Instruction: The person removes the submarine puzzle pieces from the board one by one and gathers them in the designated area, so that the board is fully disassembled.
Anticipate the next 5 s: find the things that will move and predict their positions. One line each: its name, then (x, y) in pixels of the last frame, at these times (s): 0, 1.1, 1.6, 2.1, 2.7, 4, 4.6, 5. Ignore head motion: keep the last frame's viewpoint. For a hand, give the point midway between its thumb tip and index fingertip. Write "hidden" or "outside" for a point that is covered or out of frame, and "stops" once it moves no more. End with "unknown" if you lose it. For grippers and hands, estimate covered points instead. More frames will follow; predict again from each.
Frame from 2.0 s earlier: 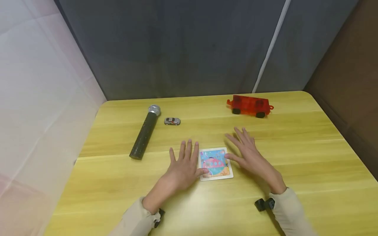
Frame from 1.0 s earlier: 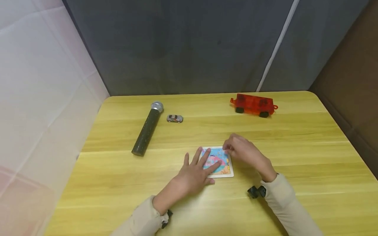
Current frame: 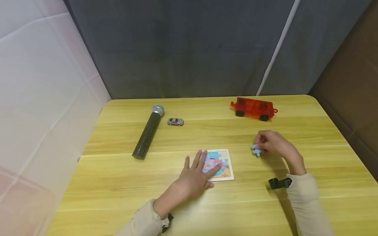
blue edge puzzle piece: (214, 155) (214, 155) (214, 155) (215, 155) (242, 149) hidden (249, 148) (249, 148)
right hand: (246, 146) (225, 144) (211, 156) (209, 150) (236, 147) (220, 146) (199, 155) (197, 154)

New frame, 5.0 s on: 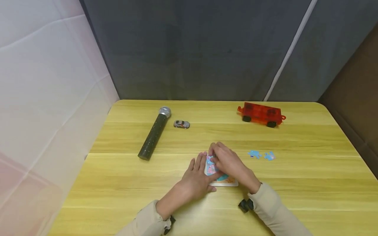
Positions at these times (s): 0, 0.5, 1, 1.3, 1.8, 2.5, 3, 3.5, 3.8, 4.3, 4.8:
blue and purple corner puzzle piece: (210, 159) (240, 151) stops
pink and blue puzzle piece with dark spot: (229, 169) (229, 169) (229, 169) (229, 169) (230, 169) (240, 165) (275, 168) stops
pink center puzzle piece: (220, 168) (220, 168) (220, 168) (220, 168) (220, 168) (220, 168) (220, 168) (220, 168) (220, 168) (224, 165) (260, 168)
right hand: (202, 157) (228, 147) (233, 147) (220, 163) (221, 167) (234, 162) (268, 165) (241, 160) (213, 164) (215, 159) (249, 162)

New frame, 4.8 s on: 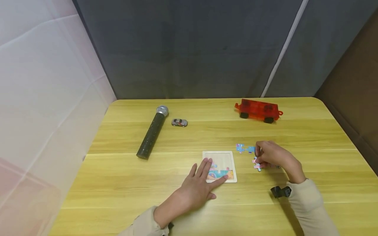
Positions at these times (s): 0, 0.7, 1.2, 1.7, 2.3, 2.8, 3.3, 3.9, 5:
pink and blue edge puzzle piece: (213, 166) (213, 166) (213, 166) (210, 167) (209, 164) (243, 160) hidden hidden hidden
orange corner puzzle piece: (230, 174) (230, 174) (230, 174) (230, 174) (230, 174) (230, 174) (230, 174) (230, 173) (242, 168)
right hand: (247, 159) (210, 161) (204, 163) (203, 164) (202, 159) (234, 155) unknown

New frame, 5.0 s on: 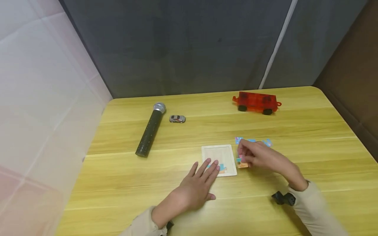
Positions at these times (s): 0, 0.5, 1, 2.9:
orange corner puzzle piece: (242, 163) (285, 170) hidden hidden
right hand: (232, 158) (274, 164) unknown

